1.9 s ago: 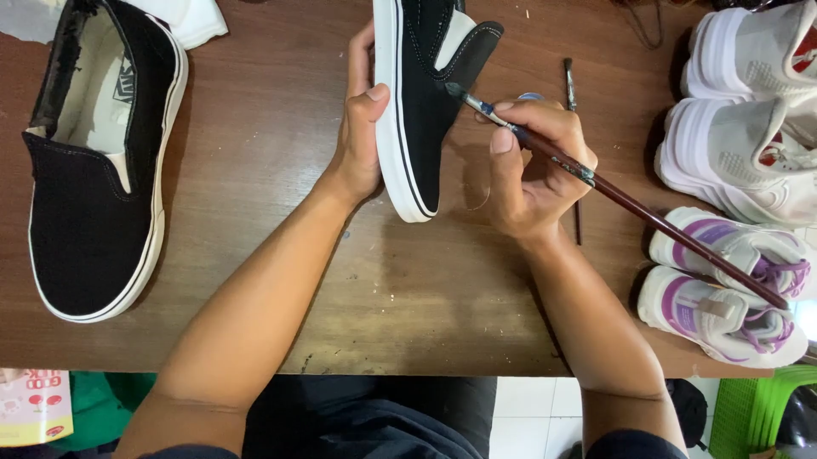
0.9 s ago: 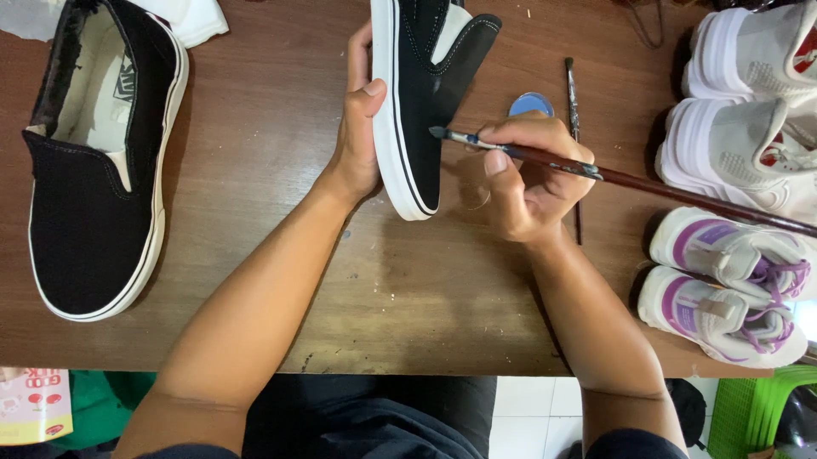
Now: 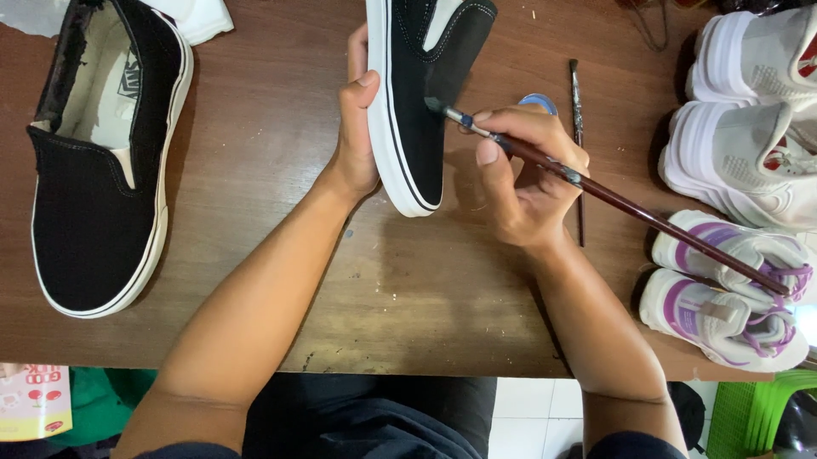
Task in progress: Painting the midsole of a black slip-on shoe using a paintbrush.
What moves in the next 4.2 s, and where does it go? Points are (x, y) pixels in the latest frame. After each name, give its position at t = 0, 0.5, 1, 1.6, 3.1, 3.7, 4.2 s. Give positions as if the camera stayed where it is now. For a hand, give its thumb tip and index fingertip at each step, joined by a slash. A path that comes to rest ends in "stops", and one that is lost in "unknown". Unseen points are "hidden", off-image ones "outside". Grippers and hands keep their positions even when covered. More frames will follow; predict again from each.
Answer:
long paintbrush with dark red handle: (605, 195) (612, 190) (608, 204) (612, 209) (614, 185) (609, 177) (609, 168)
right hand: (486, 142)/(482, 124) (473, 169)/(465, 163) (480, 163)/(471, 154) (481, 167)/(471, 158) (478, 177)/(466, 168) (468, 181)/(457, 175) (471, 188)/(457, 188)

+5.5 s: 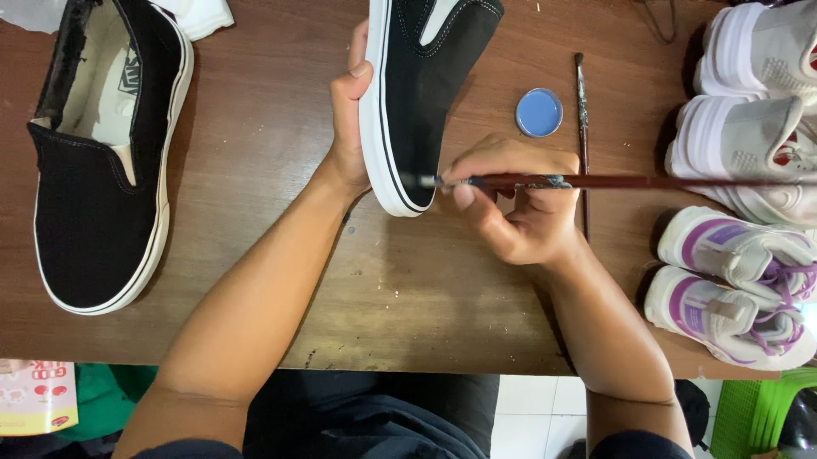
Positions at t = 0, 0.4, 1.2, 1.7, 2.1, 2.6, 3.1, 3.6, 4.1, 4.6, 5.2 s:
long paintbrush with dark red handle: (613, 181) (616, 171) (616, 177) (611, 190) (619, 164) (623, 188) (629, 191) (632, 190) (629, 197) (611, 227) (631, 189)
left hand: (365, 63)/(400, 23) (368, 63)/(401, 23) (378, 73)/(405, 19) (374, 73)/(395, 18) (364, 66)/(401, 19) (366, 67)/(400, 17) (375, 75)/(400, 19) (383, 85)/(400, 15) (387, 87)/(389, 9) (390, 90)/(382, 2) (392, 92)/(376, 1)
right hand: (458, 182)/(448, 181) (459, 186)/(451, 191) (463, 176)/(451, 176) (463, 171)/(450, 169) (465, 188)/(457, 189) (474, 158)/(467, 148) (495, 136)/(493, 112) (499, 132)/(497, 111) (495, 129)/(494, 112) (495, 132)/(490, 125) (485, 158)/(477, 152)

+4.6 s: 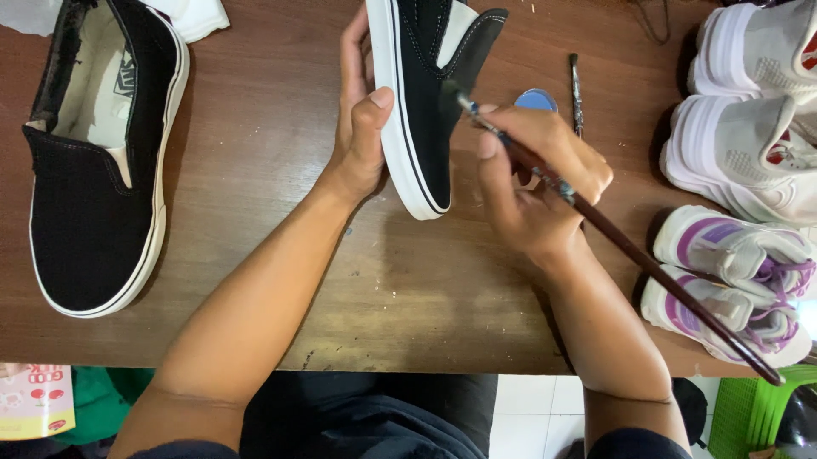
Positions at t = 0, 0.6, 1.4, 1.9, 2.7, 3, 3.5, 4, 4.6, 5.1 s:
black slip-on shoe with white sole: (420, 69) (419, 68) (426, 71) (432, 78) (434, 78) (435, 78) (440, 82) (428, 77) (433, 80) (439, 83)
long paintbrush with dark red handle: (605, 226) (624, 188) (630, 201) (631, 239) (627, 214) (638, 190) (627, 202) (632, 204) (628, 205) (627, 196)
left hand: (386, 91)/(378, 3) (388, 93)/(371, 3) (386, 93)/(381, 4) (394, 99)/(388, 3) (395, 100)/(389, 5) (398, 102)/(388, 5) (405, 108)/(392, 5) (390, 96)/(387, 5) (396, 100)/(390, 8) (404, 107)/(393, 6)
right hand: (490, 132)/(485, 125) (481, 158)/(472, 152) (506, 140)/(498, 127) (508, 152)/(496, 156) (495, 154)/(487, 154) (498, 155)/(491, 160) (495, 144)/(487, 141) (503, 146)/(496, 136) (499, 137)/(493, 123) (483, 159)/(472, 166)

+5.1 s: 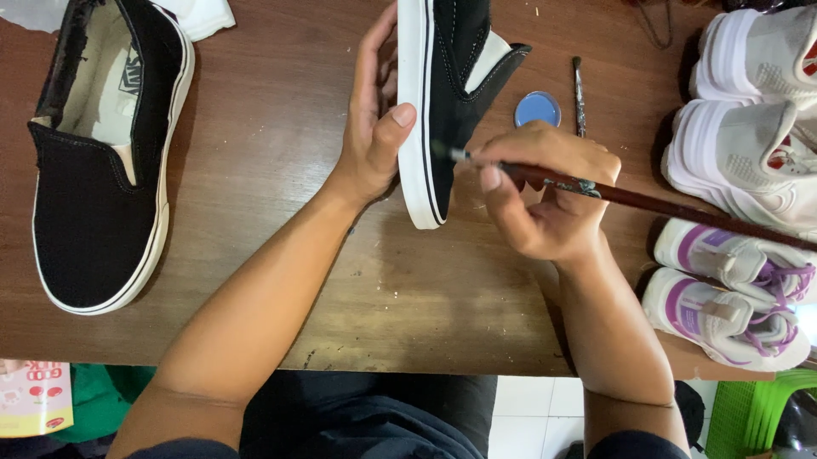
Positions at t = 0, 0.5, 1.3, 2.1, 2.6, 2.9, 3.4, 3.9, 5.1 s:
long paintbrush with dark red handle: (632, 199) (626, 210) (639, 185) (602, 196) (601, 199) (598, 197) (597, 185) (595, 188) (613, 193)
left hand: (410, 108)/(399, 7) (406, 102)/(398, 10) (381, 76)/(423, 32) (379, 67)/(468, 89) (378, 71)/(438, 73) (379, 70)/(459, 88) (380, 73)/(455, 89) (386, 73)/(465, 95) (379, 79)/(432, 45)
right hand: (488, 160)/(476, 167) (483, 161)/(477, 154) (490, 182)/(472, 186) (450, 191)/(438, 182) (452, 189)/(441, 177) (448, 196)/(435, 187) (449, 201)/(435, 192) (443, 209)/(432, 202) (461, 198)/(449, 191)

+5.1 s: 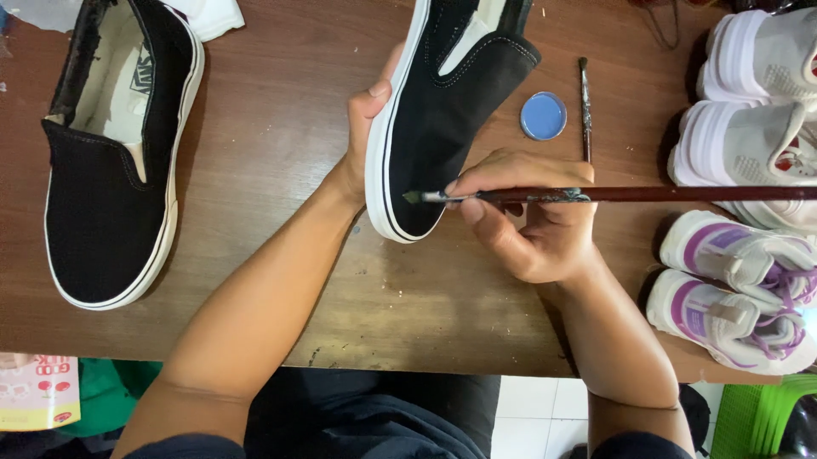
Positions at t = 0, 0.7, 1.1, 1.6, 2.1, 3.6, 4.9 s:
black slip-on shoe with white sole: (454, 84) (440, 84) (438, 83) (436, 82) (438, 82) (443, 81) (428, 65)
long paintbrush with dark red handle: (619, 194) (640, 200) (630, 221) (637, 230) (633, 225) (632, 212) (709, 188)
left hand: (386, 80)/(440, 46) (390, 97)/(408, 16) (393, 100)/(404, 11) (389, 96)/(406, 13) (399, 102)/(397, 8) (408, 105)/(396, 6) (376, 63)/(457, 61)
right hand: (467, 197)/(455, 191) (492, 164)/(485, 157) (496, 147)/(493, 135) (519, 141)/(511, 127) (497, 161)/(487, 155) (496, 153)/(488, 147) (639, 110)/(645, 103)

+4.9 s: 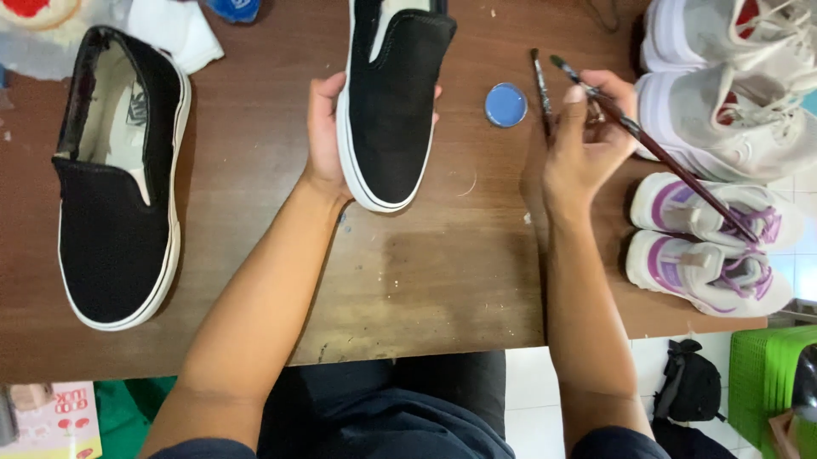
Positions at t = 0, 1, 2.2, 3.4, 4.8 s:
black slip-on shoe with white sole: (393, 70) (418, 84) (416, 81) (408, 70) (389, 63)
long paintbrush with dark red handle: (651, 145) (617, 79) (616, 73) (685, 74) (574, 159)
left hand: (348, 73)/(419, 64) (373, 85)/(438, 81) (373, 81)/(437, 85) (362, 74)/(425, 77) (357, 51)/(399, 45)
right hand: (582, 86)/(586, 80) (553, 89)/(544, 95) (566, 75)/(564, 87) (599, 74)/(591, 94) (476, 86)/(476, 78)

